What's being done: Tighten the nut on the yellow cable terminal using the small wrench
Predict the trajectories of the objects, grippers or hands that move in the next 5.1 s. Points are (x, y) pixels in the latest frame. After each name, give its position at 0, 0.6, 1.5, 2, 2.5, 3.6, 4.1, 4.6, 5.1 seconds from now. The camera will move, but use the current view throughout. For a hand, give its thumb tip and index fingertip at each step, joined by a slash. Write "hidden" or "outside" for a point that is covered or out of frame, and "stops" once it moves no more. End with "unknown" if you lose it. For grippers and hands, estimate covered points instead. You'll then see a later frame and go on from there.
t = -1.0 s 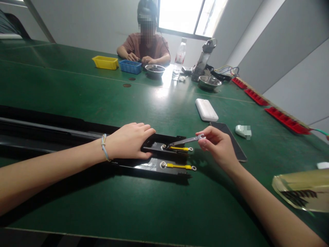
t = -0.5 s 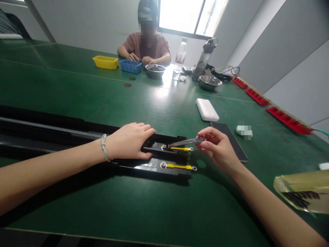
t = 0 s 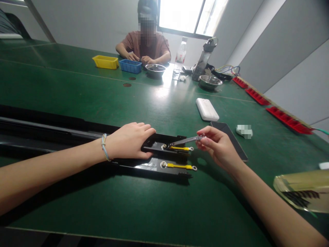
small silver wrench: (186, 141) (186, 148) (185, 139) (185, 148) (186, 142) (186, 145) (186, 140) (185, 140) (186, 148)
right hand: (199, 140)/(198, 135) (192, 156)/(202, 150) (198, 136)/(197, 134) (190, 154)/(201, 152) (196, 142)/(200, 140) (192, 147)/(201, 147) (196, 140)/(199, 138) (197, 137)/(198, 135) (190, 151)/(199, 150)

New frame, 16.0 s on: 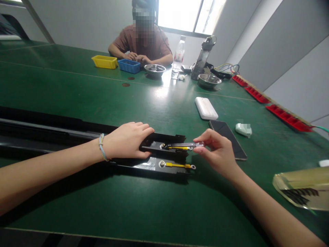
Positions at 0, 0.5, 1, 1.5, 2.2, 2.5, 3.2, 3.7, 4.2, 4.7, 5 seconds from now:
right hand: (190, 147)/(197, 146) (193, 141)/(197, 140) (192, 142)/(196, 139) (192, 142)/(196, 140) (191, 145)/(198, 143) (192, 143)/(197, 141) (194, 140)/(197, 140) (190, 147)/(197, 145) (194, 138)/(196, 137) (192, 144)/(198, 143) (188, 150)/(198, 148)

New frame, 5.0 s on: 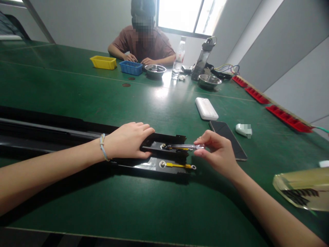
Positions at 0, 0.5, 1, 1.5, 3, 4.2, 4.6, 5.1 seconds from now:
small silver wrench: (185, 146) (185, 140) (185, 139) (184, 148) (185, 143) (186, 142) (181, 135) (184, 145)
right hand: (189, 151)/(198, 149) (194, 140)/(197, 138) (195, 136)/(195, 135) (187, 155)/(197, 153) (192, 147)/(199, 144) (191, 145)/(199, 142) (192, 127)/(190, 127) (192, 151)/(199, 145)

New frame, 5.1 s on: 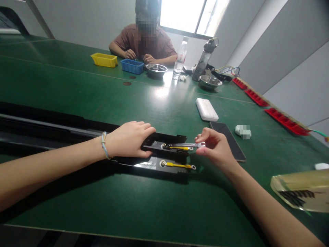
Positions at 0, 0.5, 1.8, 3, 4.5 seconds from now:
small silver wrench: (186, 145) (185, 138) (186, 140) (186, 146) (186, 144)
right hand: (193, 151)/(200, 146) (196, 135)/(198, 135) (194, 142)/(199, 140) (194, 154)/(203, 147) (195, 150)/(203, 145)

